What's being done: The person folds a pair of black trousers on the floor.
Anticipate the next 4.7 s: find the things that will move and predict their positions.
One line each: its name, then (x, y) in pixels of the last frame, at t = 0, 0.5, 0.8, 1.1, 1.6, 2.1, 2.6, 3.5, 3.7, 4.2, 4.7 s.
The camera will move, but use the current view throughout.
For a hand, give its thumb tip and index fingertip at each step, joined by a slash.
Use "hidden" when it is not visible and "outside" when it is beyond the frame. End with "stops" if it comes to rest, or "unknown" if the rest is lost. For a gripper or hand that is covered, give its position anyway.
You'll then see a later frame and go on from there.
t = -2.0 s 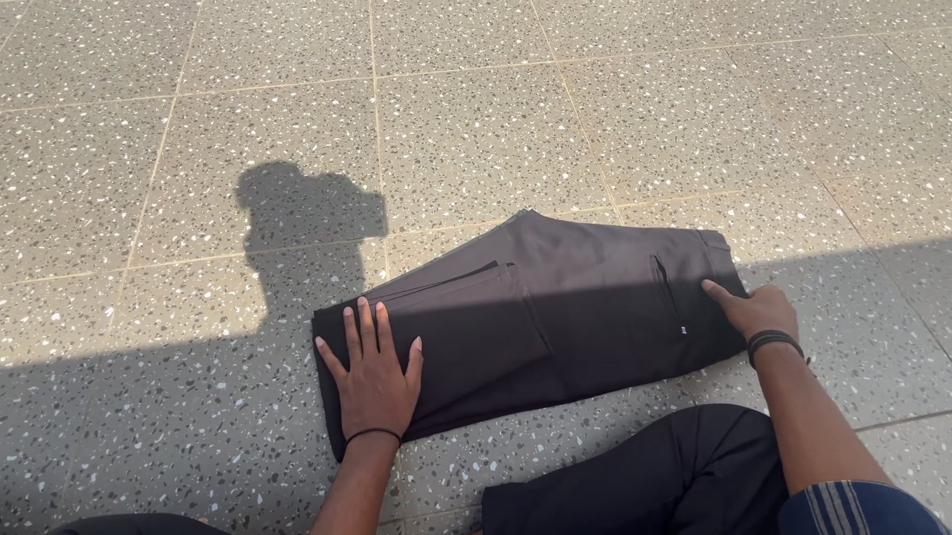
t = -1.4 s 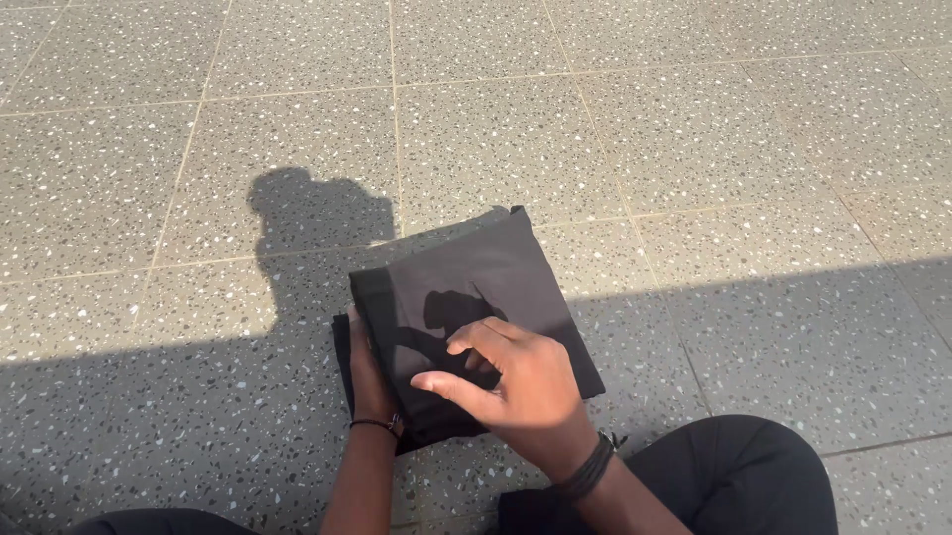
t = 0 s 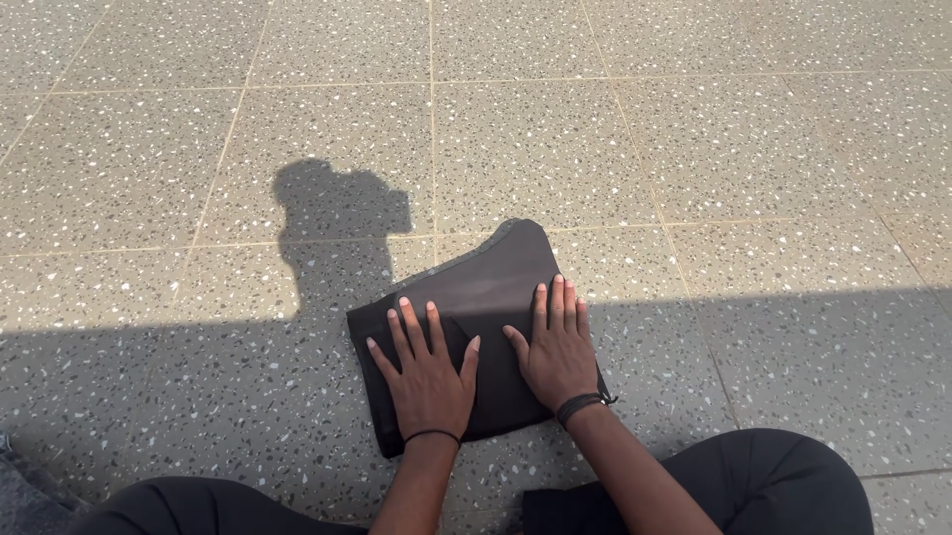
black trousers: (483, 339) (483, 339) (483, 339) (483, 339) (483, 339) (483, 339) (479, 335) (470, 312) (488, 302) (484, 345) (484, 351)
left hand: (473, 342)/(426, 303) (460, 349)/(426, 303) (463, 346)/(425, 303) (463, 344)/(420, 305) (492, 350)/(441, 311) (451, 326)/(399, 297) (403, 373)/(374, 380) (364, 314)/(386, 302) (386, 314)/(389, 296) (365, 298)/(359, 318) (398, 366)/(356, 353)
right hand: (509, 330)/(546, 284) (458, 323)/(486, 272) (487, 286)/(535, 242) (465, 332)/(499, 278) (497, 324)/(532, 275) (480, 340)/(501, 285) (427, 448)/(448, 362) (550, 361)/(553, 335) (590, 322)/(602, 303) (572, 233)/(610, 213) (581, 358)/(612, 352)

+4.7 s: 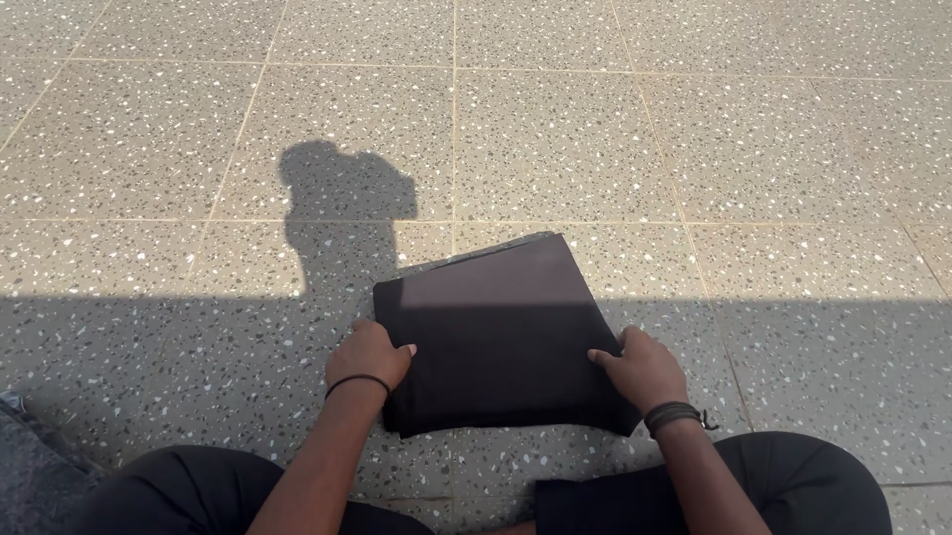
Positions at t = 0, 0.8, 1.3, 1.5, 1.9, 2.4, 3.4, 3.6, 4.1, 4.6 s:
left hand: (412, 352)/(372, 337) (483, 348)/(450, 291) (473, 319)/(418, 279) (524, 351)/(510, 301) (464, 316)/(421, 273) (465, 321)/(425, 276) (464, 317)/(422, 275) (452, 319)/(416, 268) (369, 411)/(384, 399) (372, 384)/(374, 370)
right hand: (592, 354)/(622, 350) (479, 333)/(492, 291) (526, 321)/(549, 280) (529, 321)/(549, 279) (510, 323)/(549, 280) (469, 308)/(492, 264) (492, 327)/(530, 287) (505, 333)/(548, 290) (409, 446)/(414, 370) (407, 407)/(399, 353)

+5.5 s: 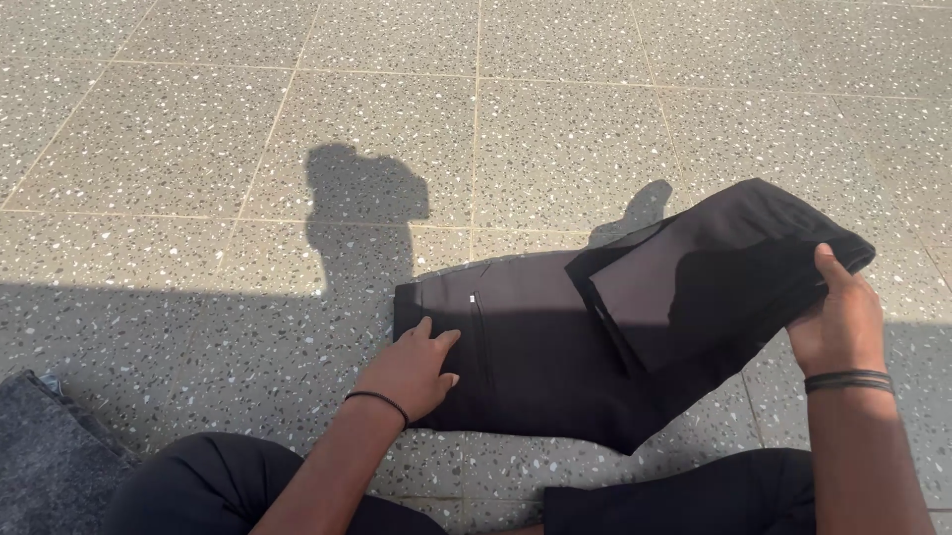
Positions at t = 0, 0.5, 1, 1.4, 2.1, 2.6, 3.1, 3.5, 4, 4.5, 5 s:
black trousers: (617, 330) (600, 335) (592, 334) (584, 332) (497, 336) (491, 332) (491, 332) (491, 333) (481, 329) (560, 337) (600, 318)
left hand: (450, 379)/(453, 335) (462, 402)/(438, 333) (459, 400)/(436, 332) (425, 329)/(391, 334) (519, 338)/(528, 300) (527, 337)/(524, 292) (386, 274)/(333, 235) (315, 296)/(283, 287) (335, 229)/(342, 228) (494, 306)/(505, 290) (568, 360)/(560, 297)
right hand: (820, 245)/(802, 234) (756, 297)/(770, 278) (624, 309)/(672, 268) (626, 327)/(641, 294) (512, 367)/(533, 337) (516, 383)/(529, 334) (510, 380)/(525, 336) (537, 374)/(528, 333) (479, 393)/(473, 348) (690, 275)/(620, 286) (707, 307)/(704, 286)

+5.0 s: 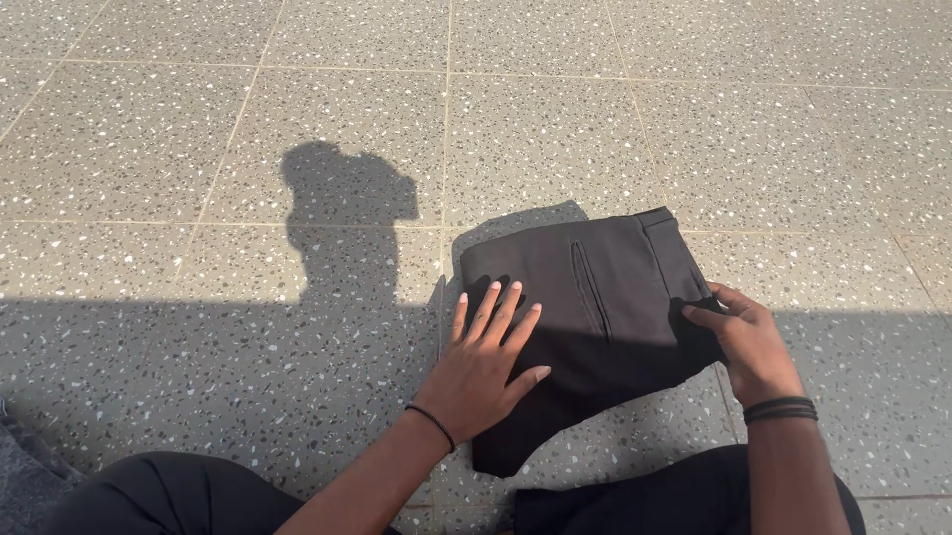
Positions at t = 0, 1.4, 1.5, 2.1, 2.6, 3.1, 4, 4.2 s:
black trousers: (580, 327) (482, 378) (482, 378) (482, 378) (482, 378) (487, 358) (484, 351) (484, 351)
left hand: (546, 374)/(537, 307) (465, 328)/(439, 279) (458, 324)/(427, 277) (488, 351)/(464, 293) (440, 322)/(389, 292) (429, 366)/(414, 382) (408, 402)/(397, 408) (380, 386)/(375, 384)
right hand: (690, 313)/(687, 291) (489, 340)/(505, 292) (487, 339)/(505, 290) (467, 352)/(478, 304) (530, 323)/(578, 296) (525, 388)/(570, 404) (459, 480)/(434, 390) (488, 424)/(467, 384)

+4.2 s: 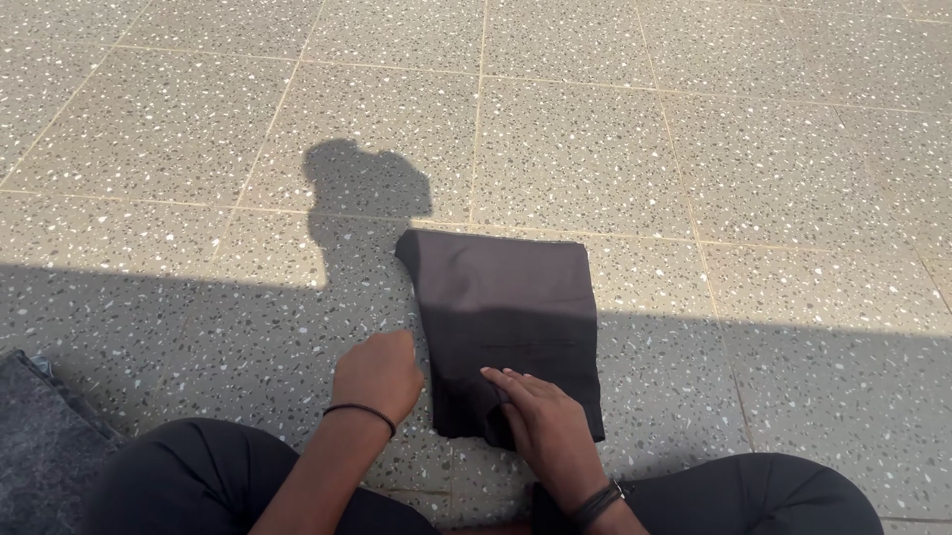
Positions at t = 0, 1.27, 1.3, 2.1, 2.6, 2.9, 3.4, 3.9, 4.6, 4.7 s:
black trousers: (507, 336) (502, 322) (501, 320) (504, 323) (503, 321) (513, 312) (513, 312) (513, 312) (513, 322) (522, 346)
left hand: (405, 364)/(399, 362) (456, 350)/(446, 351) (455, 349)/(445, 350) (462, 270)/(436, 282) (412, 231)/(403, 247) (506, 288)/(486, 248) (511, 274)/(483, 227) (378, 368)/(375, 354) (484, 374)/(498, 292) (492, 362)/(494, 294)
right hand: (506, 405)/(489, 366) (472, 430)/(488, 334) (469, 430)/(491, 331) (517, 406)/(487, 349) (512, 398)/(495, 343) (513, 398)/(501, 342) (514, 396)/(504, 342) (517, 419)/(496, 355) (564, 359)/(560, 337) (581, 371)/(573, 360)

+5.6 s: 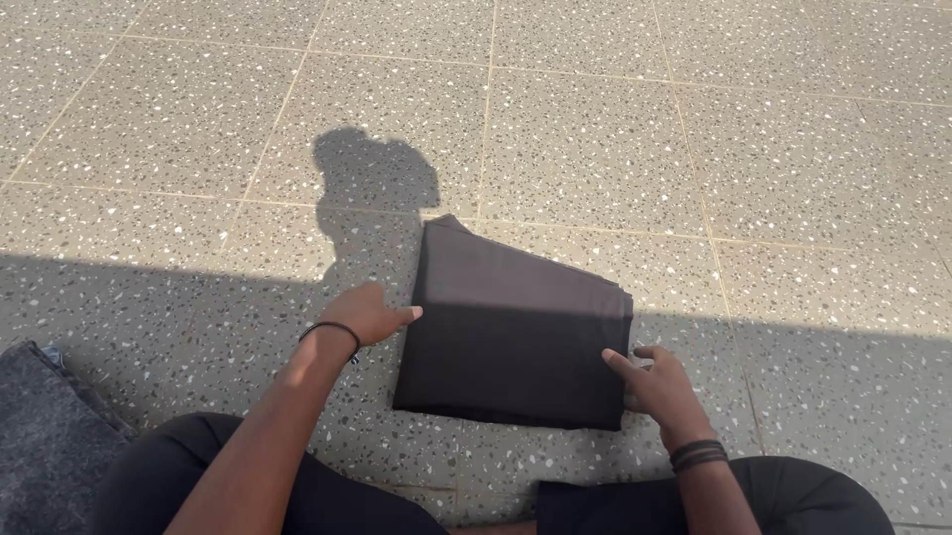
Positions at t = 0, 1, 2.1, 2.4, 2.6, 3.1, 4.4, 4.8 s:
left hand: (415, 316)/(376, 302) (538, 342)/(494, 297) (493, 320)/(454, 281) (474, 316)/(428, 282) (466, 321)/(433, 285) (479, 316)/(434, 279) (522, 276)/(455, 233) (491, 321)/(456, 264)
right hand: (609, 356)/(634, 356) (601, 373)/(632, 352) (600, 376)/(634, 352) (545, 348)/(592, 305) (415, 374)/(444, 317) (531, 321)/(574, 282) (538, 327)/(581, 290) (545, 343)/(585, 295)

